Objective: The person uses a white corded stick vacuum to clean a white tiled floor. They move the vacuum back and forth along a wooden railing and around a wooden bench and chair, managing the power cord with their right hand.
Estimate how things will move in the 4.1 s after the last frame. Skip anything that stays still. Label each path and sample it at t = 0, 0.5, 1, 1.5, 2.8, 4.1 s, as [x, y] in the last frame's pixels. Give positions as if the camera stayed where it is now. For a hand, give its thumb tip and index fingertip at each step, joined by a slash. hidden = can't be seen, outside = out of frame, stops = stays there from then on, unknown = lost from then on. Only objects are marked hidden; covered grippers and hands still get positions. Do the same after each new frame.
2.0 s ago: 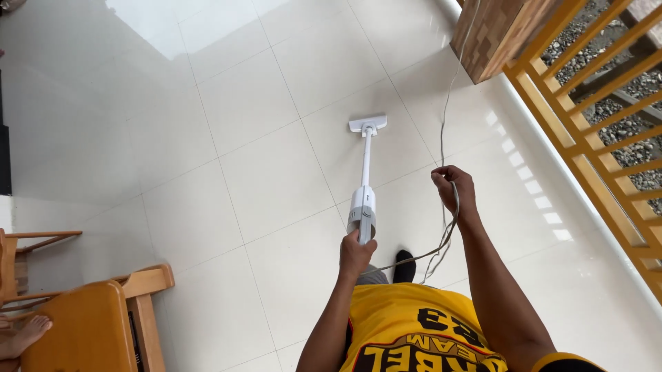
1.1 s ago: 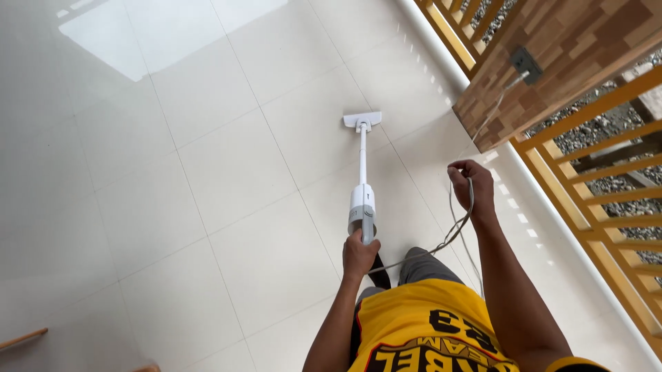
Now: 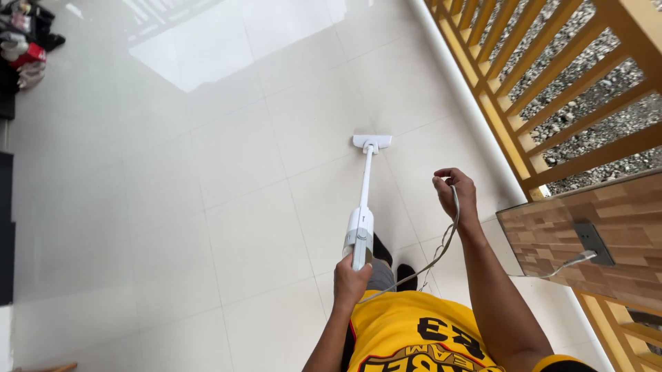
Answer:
white stick vacuum: [362, 211] [358, 233] [366, 232] [387, 141] [341, 98] [199, 58]
grey power cord: [453, 188] [469, 239] [438, 227] [446, 137] [346, 191] [127, 88]
left hand: [370, 266]/[366, 269] [364, 286]/[354, 283] [362, 285]/[356, 286] [379, 188]/[372, 187] [292, 111]/[301, 112] [185, 19]/[187, 20]
right hand: [437, 179]/[436, 175] [456, 227]/[453, 224] [426, 213]/[424, 209] [434, 125]/[432, 126] [351, 182]/[347, 183] [131, 86]/[136, 85]

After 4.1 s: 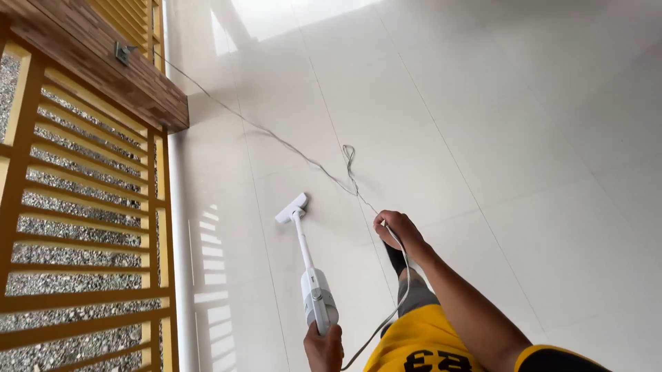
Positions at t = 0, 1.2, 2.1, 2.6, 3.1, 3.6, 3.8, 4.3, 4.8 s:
white stick vacuum: [311, 273] outside outside outside outside outside outside outside outside
grey power cord: [385, 224] outside outside outside outside outside outside outside outside
left hand: [334, 332]/[335, 334] outside outside outside outside outside outside outside outside
right hand: [380, 227]/[378, 231] outside outside outside outside outside outside outside outside

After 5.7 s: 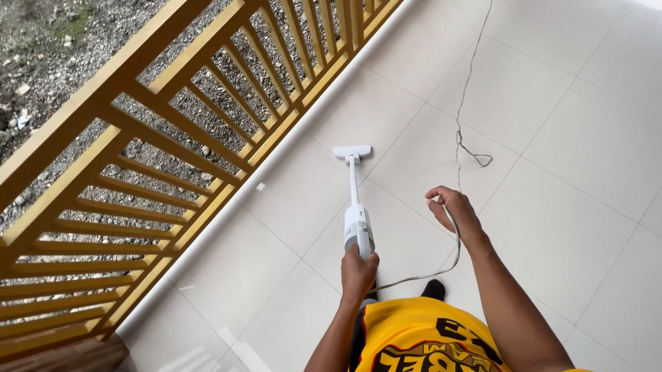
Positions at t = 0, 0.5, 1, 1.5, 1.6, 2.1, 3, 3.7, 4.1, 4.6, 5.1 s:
white stick vacuum: [356, 209] [336, 212] [324, 208] [325, 207] [323, 203] [324, 202] [321, 205] [323, 209] [315, 207] [316, 216] [314, 221]
grey power cord: [440, 199] [419, 196] [404, 174] [389, 175] [388, 176] [405, 178] [399, 180] [397, 185] [390, 187] [390, 189] [385, 189]
left hand: [375, 256]/[359, 248] [348, 258]/[333, 250] [349, 245]/[338, 243] [345, 247]/[335, 244] [343, 244]/[333, 240] [354, 245]/[341, 241] [348, 246]/[339, 244] [366, 238]/[352, 241] [352, 237]/[339, 241] [356, 245]/[343, 249] [357, 247]/[348, 253]
right hand: [433, 205]/[429, 201] [411, 200]/[408, 196] [394, 178]/[393, 178] [382, 181]/[379, 178] [381, 183]/[378, 181] [397, 184]/[394, 180] [391, 185]/[388, 181] [390, 190]/[386, 186] [383, 193]/[380, 190] [382, 193]/[378, 191] [377, 195]/[373, 192]

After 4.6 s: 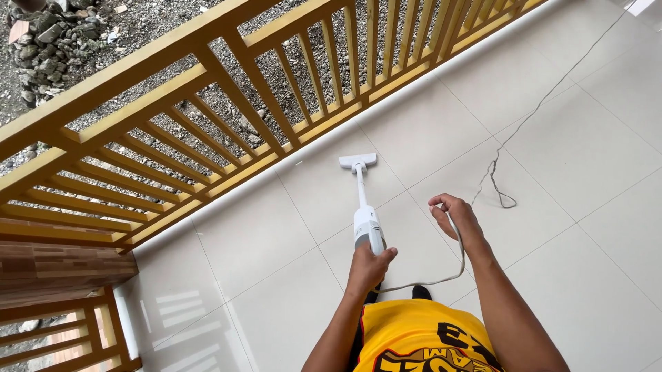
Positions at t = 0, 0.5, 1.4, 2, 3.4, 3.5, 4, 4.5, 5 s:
white stick vacuum: [364, 209] [361, 212] [357, 218] [356, 216] [356, 221] [354, 219] [354, 220] [355, 213] [363, 214]
grey power cord: [444, 208] [439, 206] [432, 208] stops
left hand: [396, 250]/[378, 249] [396, 251]/[384, 254] [394, 259]/[379, 260] [392, 258]/[377, 257] [387, 260]/[371, 256] [382, 260]/[366, 255] [374, 271]/[367, 262] [380, 257]/[368, 252] [392, 263]/[374, 254]
right hand: [435, 209]/[431, 205] [429, 209]/[425, 205] [423, 213]/[419, 208] stops

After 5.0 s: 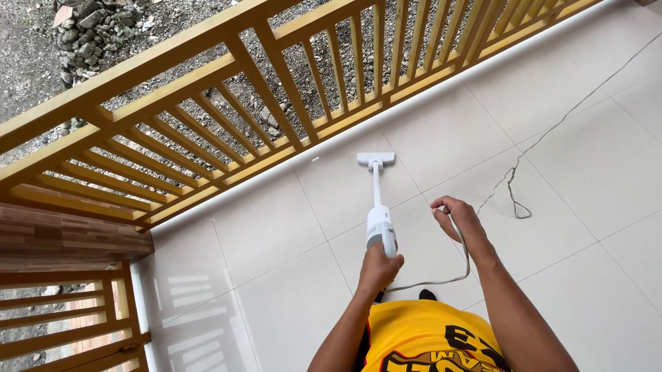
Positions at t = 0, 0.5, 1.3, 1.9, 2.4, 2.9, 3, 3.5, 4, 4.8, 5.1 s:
white stick vacuum: [378, 209] [378, 209] [384, 215] [383, 216] [386, 211] [390, 215] [390, 211] [390, 214] [391, 208] [429, 215] [441, 202]
grey power cord: [446, 210] [443, 207] [448, 206] [441, 209] [452, 210] [451, 211] [444, 210] [448, 209] [442, 211] [477, 206] [511, 197]
left hand: [403, 259]/[385, 250] [396, 262]/[383, 251] [408, 268]/[393, 257] [401, 267]/[390, 260] [402, 264]/[391, 254] [404, 270]/[393, 260] [403, 265]/[392, 254] [402, 267]/[393, 257] [399, 260]/[394, 252] [451, 270]/[432, 255] [463, 258]/[448, 248]
right hand: [437, 213]/[433, 209] [434, 210]/[430, 207] [439, 210]/[435, 206] [431, 210]/[429, 210] [443, 213]/[439, 209] [441, 213]/[438, 210] [435, 212]/[431, 209] [439, 211]/[434, 207] [434, 213]/[429, 210] [469, 210]/[463, 206] [502, 199]/[497, 195]

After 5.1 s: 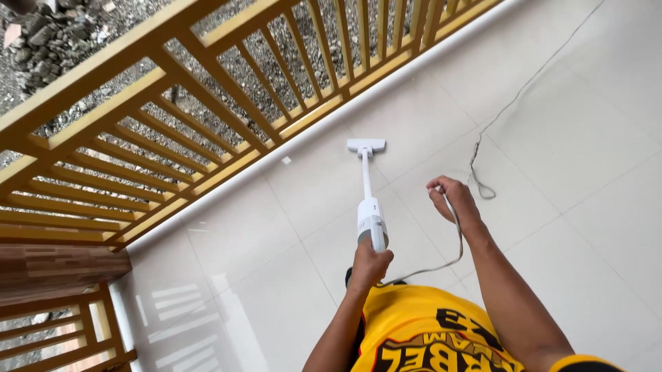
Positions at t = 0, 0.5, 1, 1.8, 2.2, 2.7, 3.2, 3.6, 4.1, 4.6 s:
white stick vacuum: [368, 202] [369, 141] [386, 95] [439, 106] [493, 119] [500, 176] [496, 214] [485, 210] stops
grey power cord: [441, 189] [448, 141] [454, 96] [509, 85] [518, 98] [530, 129] [542, 166] [531, 171] [533, 170] [525, 172]
left hand: [389, 257]/[380, 246] [386, 188]/[382, 187] [411, 131]/[411, 132] [468, 145]/[469, 146] [541, 147]/[535, 152] [564, 206]/[547, 208] [569, 244]/[530, 248] [550, 244]/[523, 243] [545, 237]/[512, 240] [544, 246]/[532, 247]
right hand: [431, 192]/[428, 188] [440, 143]/[438, 146] [445, 100]/[442, 101] [498, 89]/[490, 91] [510, 104]/[502, 105] [520, 135]/[512, 135] [534, 172]/[530, 175] [525, 176]/[517, 179] [526, 174]/[519, 178] [517, 178]/[508, 178]

